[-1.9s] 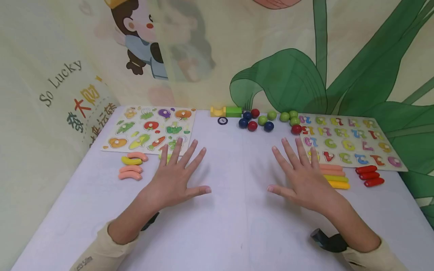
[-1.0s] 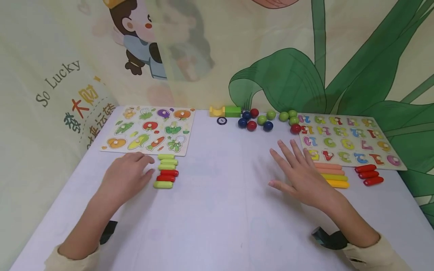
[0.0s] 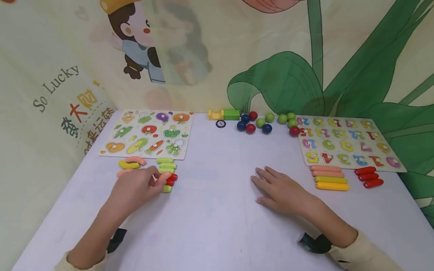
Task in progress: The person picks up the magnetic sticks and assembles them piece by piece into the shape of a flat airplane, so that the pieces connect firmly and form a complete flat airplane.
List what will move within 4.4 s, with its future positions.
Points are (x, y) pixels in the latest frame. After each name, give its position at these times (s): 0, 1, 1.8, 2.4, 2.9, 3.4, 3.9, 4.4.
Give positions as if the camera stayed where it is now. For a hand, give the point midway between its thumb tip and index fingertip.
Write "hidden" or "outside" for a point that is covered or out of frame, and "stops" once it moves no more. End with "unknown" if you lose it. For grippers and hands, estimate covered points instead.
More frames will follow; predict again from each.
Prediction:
pink curved magnetic stick: (163, 177) (193, 194) (193, 192) (193, 192) (193, 192) (193, 192) (194, 190) (194, 189)
yellow curved magnetic stick: (129, 166) (129, 166) (131, 166) (172, 155) (206, 169) (200, 165) (197, 166) (200, 171)
left hand: (161, 183) (187, 188) (135, 170) (171, 161) (208, 167) (192, 192) (189, 205) (190, 206)

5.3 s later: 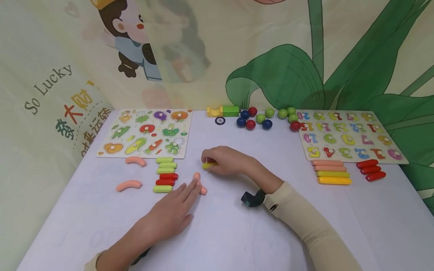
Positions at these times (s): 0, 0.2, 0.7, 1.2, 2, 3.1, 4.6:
short light green magnetic stick: (163, 188) (163, 188) (163, 188) (163, 188) hidden hidden (221, 164)
left hand: (196, 204) (196, 205) (196, 203) (197, 204) (177, 177) (160, 169) unknown
right hand: (204, 168) (199, 167) (202, 168) (205, 166) (203, 165) (154, 198) (219, 165)

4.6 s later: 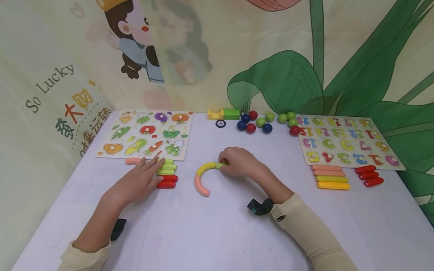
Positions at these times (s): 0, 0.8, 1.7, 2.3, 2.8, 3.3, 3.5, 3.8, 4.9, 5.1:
pink curved magnetic stick: (200, 187) (200, 187) (200, 187) (200, 187) (206, 194) stops
short red magnetic stick: (166, 184) (162, 185) (219, 195) stops
red magnetic ball: (251, 129) (251, 129) (251, 129) (251, 129) (251, 129) (250, 130) (240, 155) (232, 161) (234, 163) (234, 163)
dark blue magnetic ball: (267, 129) (267, 129) (267, 129) (267, 129) (267, 129) (267, 129) (267, 129) (267, 129) (264, 157) (244, 185)
right hand: (220, 168) (165, 193) (224, 200) (220, 199) (241, 149) (247, 134) (235, 159) (224, 168) (257, 164) (236, 191)

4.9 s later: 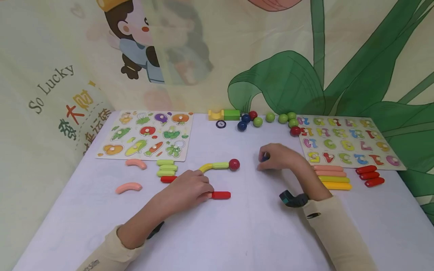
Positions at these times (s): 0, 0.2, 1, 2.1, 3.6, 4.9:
pink curved magnetic stick: (209, 195) (209, 195) (208, 194) (200, 190) stops
short red magnetic stick: (169, 179) (169, 179) (169, 179) (169, 179) (169, 179) (193, 173)
short light green magnetic stick: (166, 173) (166, 173) (166, 173) (164, 173) (236, 153) (234, 153)
dark blue magnetic ball: (264, 157) (244, 185) (237, 194) stops
left hand: (210, 198) (211, 197) (207, 198) (197, 215) unknown
right hand: (257, 165) (236, 191) (229, 183) (162, 179) (232, 148) (186, 175)

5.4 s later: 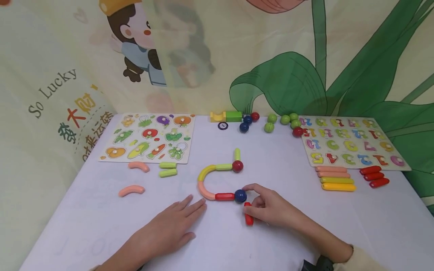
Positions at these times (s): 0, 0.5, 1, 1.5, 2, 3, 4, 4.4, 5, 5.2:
short red magnetic stick: (248, 214) (244, 213) (243, 215) (243, 215) (243, 215) (243, 215) (243, 215) (243, 215) (239, 213) (243, 197)
dark blue magnetic ball: (244, 127) (244, 127) (244, 127) (244, 126) (239, 135) (237, 144) stops
red magnetic ball: (255, 117) (255, 117) (255, 117) (255, 117) (255, 117) (255, 117) (259, 181) (255, 220) (243, 230) (245, 225)
right hand: (241, 200) (236, 196) (233, 152) (241, 128) (235, 141) (237, 130) (251, 190) (237, 227) (230, 226) (235, 215)

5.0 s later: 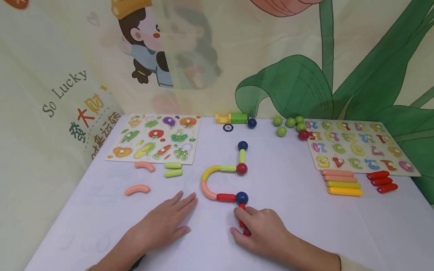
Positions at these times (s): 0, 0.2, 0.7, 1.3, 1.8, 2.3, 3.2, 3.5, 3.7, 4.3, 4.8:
pink curved magnetic stick: (145, 165) (145, 165) (145, 165) (145, 165) (145, 165) (141, 164) (256, 133) (253, 137) stops
short red magnetic stick: (243, 215) (248, 199) (249, 206) (244, 212) stops
red magnetic ball: (248, 231) (249, 227) (254, 217) (248, 229) stops
right hand: (234, 227) (239, 216) (237, 217) (225, 194) (175, 149) (145, 174) (249, 135) (249, 138) (245, 139) (176, 155) (146, 195)

